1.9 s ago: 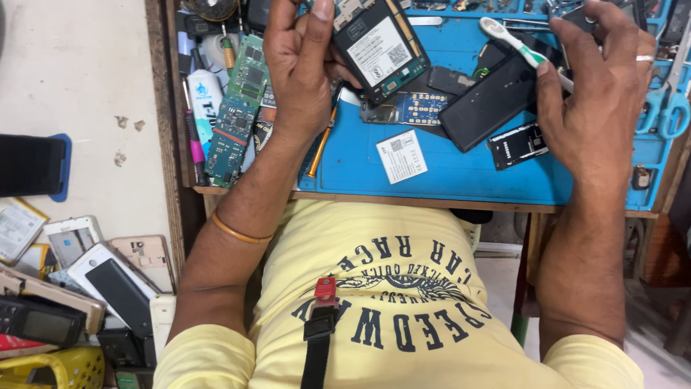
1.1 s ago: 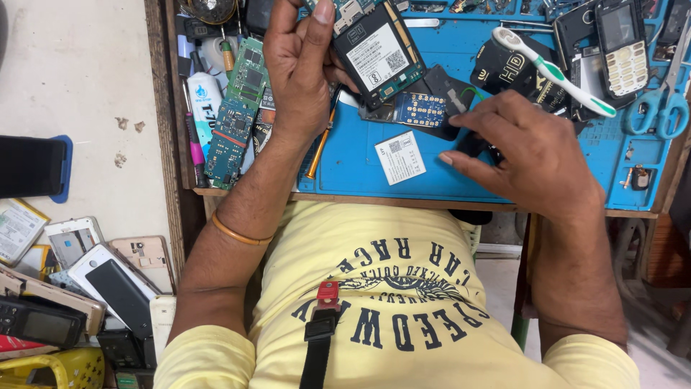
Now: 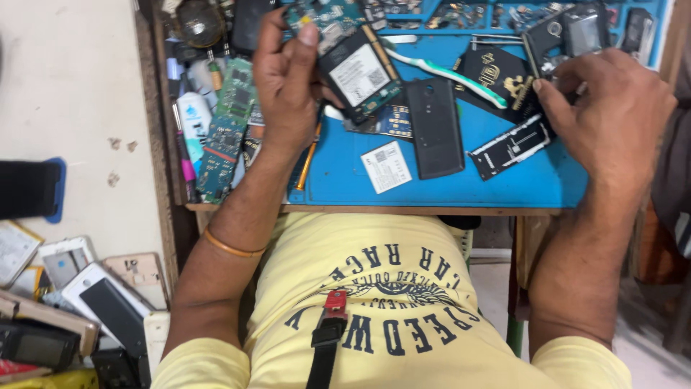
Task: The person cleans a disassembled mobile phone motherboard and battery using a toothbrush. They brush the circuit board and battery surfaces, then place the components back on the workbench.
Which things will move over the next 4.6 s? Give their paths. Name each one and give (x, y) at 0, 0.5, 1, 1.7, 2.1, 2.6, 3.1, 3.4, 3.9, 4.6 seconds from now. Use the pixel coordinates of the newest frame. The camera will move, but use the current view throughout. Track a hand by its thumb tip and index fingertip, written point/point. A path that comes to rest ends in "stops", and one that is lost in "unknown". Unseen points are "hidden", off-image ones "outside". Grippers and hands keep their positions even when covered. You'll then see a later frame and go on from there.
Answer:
smartphone body with circuit board and white label: (348, 56) (357, 62) (390, 86) (435, 112) (438, 116) (435, 130) (442, 136) (416, 100) (435, 70) (445, 60)
black inner phone frame with metallic rim: (548, 54) (569, 66) (531, 80) (435, 110) (435, 111) (432, 129) (440, 134) (414, 99) (433, 69) (441, 58)
black keypad phone front housing: (585, 43) (557, 73) (550, 74) (534, 78) stops
left hand: (306, 35)/(305, 7) (324, 46)/(329, 17) (363, 67)/(361, 38) (387, 95)/(406, 53) (387, 99)/(415, 56) (406, 108)/(427, 78) (416, 125)/(430, 105) (384, 85)/(402, 74) (418, 131)/(423, 84) (420, 126)/(403, 139)
right hand: (543, 88)/(564, 82) (576, 83)/(584, 81) (569, 74)/(553, 80) (414, 132)/(457, 92) (413, 133)/(456, 93) (462, 108)/(476, 75) (479, 93)/(474, 91) (455, 113)/(448, 116) (462, 102)/(453, 95) (458, 109)/(454, 89)

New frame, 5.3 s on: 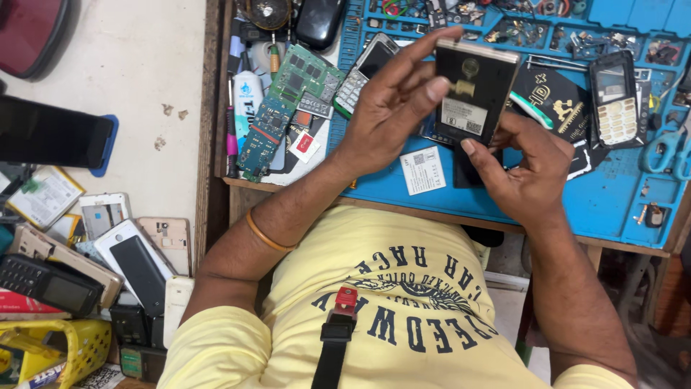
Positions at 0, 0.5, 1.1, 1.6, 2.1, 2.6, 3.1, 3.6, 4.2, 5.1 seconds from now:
smartphone body with circuit board and white label: (473, 93) (500, 145) (528, 95) (472, 151) (484, 142) (486, 106) (511, 131) (502, 92) (444, 96) (403, 62)
black inner phone frame with metallic rim: (473, 93) (500, 146) (528, 96) (472, 152) (484, 145) (486, 107) (511, 132) (503, 92) (444, 95) (403, 61)
black phone back cover: (469, 168) (469, 168) (469, 168) (469, 168) (469, 168) (469, 168) (469, 168) (469, 168) (469, 168) (474, 138)
left hand: (432, 93)/(442, 37) (475, 154)/(490, 128) (465, 125)/(469, 103) (474, 166)/(476, 144) (468, 156)/(476, 134) (437, 98)/(449, 66) (449, 122)/(423, 131) (444, 84)/(454, 114) (427, 61)/(473, 79) (359, 33)/(429, 35)
right hand: (468, 142)/(487, 115) (509, 159)/(521, 131) (595, 106)/(591, 90) (488, 158)/(498, 134) (502, 163)/(509, 133) (504, 137)/(521, 117) (562, 129)/(549, 125) (567, 113)/(537, 131) (505, 125)/(531, 104) (456, 161)/(490, 90)

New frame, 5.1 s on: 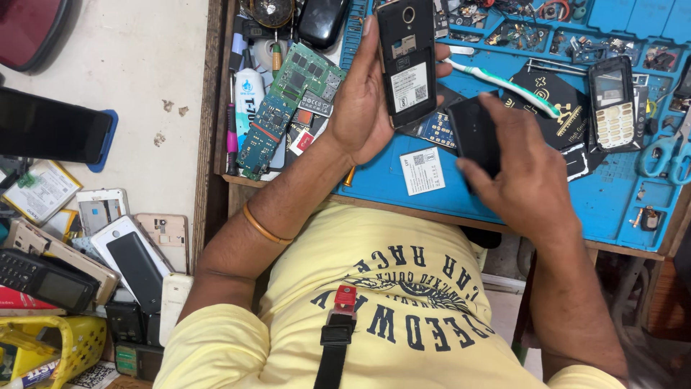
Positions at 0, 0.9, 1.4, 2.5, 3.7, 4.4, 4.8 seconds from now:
smartphone body with circuit board and white label: (407, 61) (456, 105) (461, 110) (481, 153) (505, 86) (527, 85) (486, 107)
black phone back cover: (478, 138) (464, 105) (468, 108) (497, 152) (514, 86) hidden hidden
left hand: (363, 30)/(433, 33) (433, 91)/(462, 54) (440, 99)/(471, 61) (481, 155)/(493, 139) (472, 138)/(474, 139) (484, 144)/(487, 76) (472, 125)/(478, 99)
right hand: (458, 161)/(494, 90) (434, 154)/(463, 103) (428, 161)/(462, 112) (532, 133)/(524, 131) (485, 143)/(475, 132) (528, 120)/(510, 121) (503, 130)/(513, 122)

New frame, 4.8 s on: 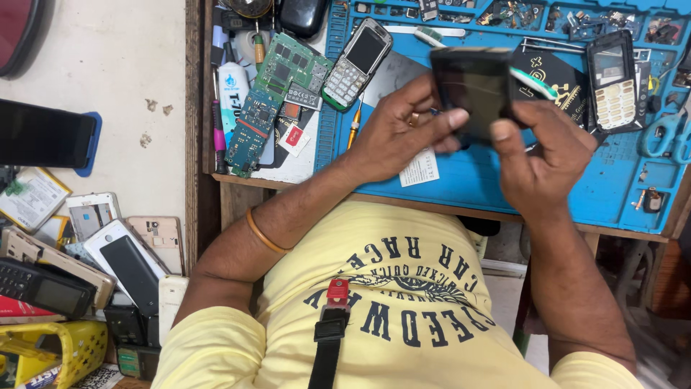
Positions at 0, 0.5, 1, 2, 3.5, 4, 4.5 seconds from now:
smartphone body with circuit board and white label: (475, 95) (467, 110) (463, 110) (448, 74) (506, 113) (507, 116) (502, 97)
black phone back cover: hidden (472, 106) (467, 103) (448, 74) (506, 117) (507, 119) (502, 97)
left hand: (462, 114)/(467, 87) (449, 109)/(447, 57) (441, 107)/(433, 78) (409, 61)/(426, 32) (465, 132)/(471, 101) (461, 126)/(472, 101) (435, 87)/(459, 63)
right hand: (493, 118)/(504, 108) (470, 132)/(495, 117) (469, 137)/(490, 121) (457, 141)/(464, 96) (522, 124)/(541, 96) (535, 132)/(544, 109) (523, 135)/(559, 68)

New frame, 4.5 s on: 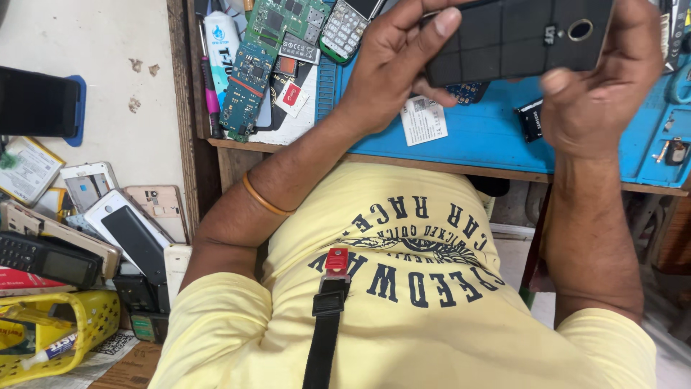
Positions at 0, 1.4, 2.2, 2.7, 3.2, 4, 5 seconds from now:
smartphone body with circuit board and white label: (518, 38) (568, 39) (530, 15) outside outside (526, 10) (521, 19)
black phone back cover: (518, 38) (568, 35) hidden hidden hidden hidden hidden
left hand: (442, 28)/outside (479, 96)/(494, 54) (272, 165)/(254, 141) (195, 239)/(183, 217) (217, 229)/(210, 200) outside (470, 23)/outside
right hand: (541, 83)/outside (550, 60)/(537, 22) (527, 50)/outside (542, 39)/outside (523, 75)/outside (508, 84)/(526, 9) (504, 88)/(520, 9)

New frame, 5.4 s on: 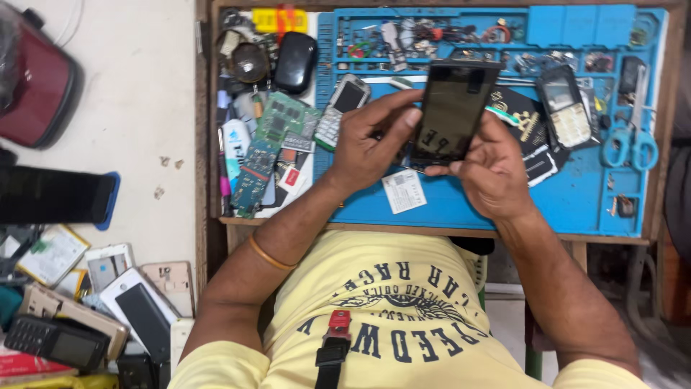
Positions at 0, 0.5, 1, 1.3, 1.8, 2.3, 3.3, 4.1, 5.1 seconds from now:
smartphone body with circuit board and white label: (453, 115) (449, 115) (448, 111) (447, 115) (430, 115) (418, 107) (457, 134) (466, 147) (478, 104)
black phone back cover: hidden hidden hidden (442, 112) (426, 115) (415, 108) (457, 134) (467, 150) (478, 104)
left hand: (415, 116)/(421, 91) (412, 118)/(418, 95) (417, 122)/(418, 89) (439, 158)/(434, 90) (425, 132)/(428, 91) (413, 110)/(410, 77) (428, 131)/(439, 140) (443, 167)/(452, 137) (431, 138)/(442, 130)
right hand: (454, 166)/(455, 111) (456, 167)/(455, 107) (475, 138)/(457, 108) (438, 171)/(461, 107) (429, 183)/(443, 113) (425, 166)/(437, 123) (500, 125)/(494, 111) (491, 145)/(488, 130) (476, 133)/(471, 138)

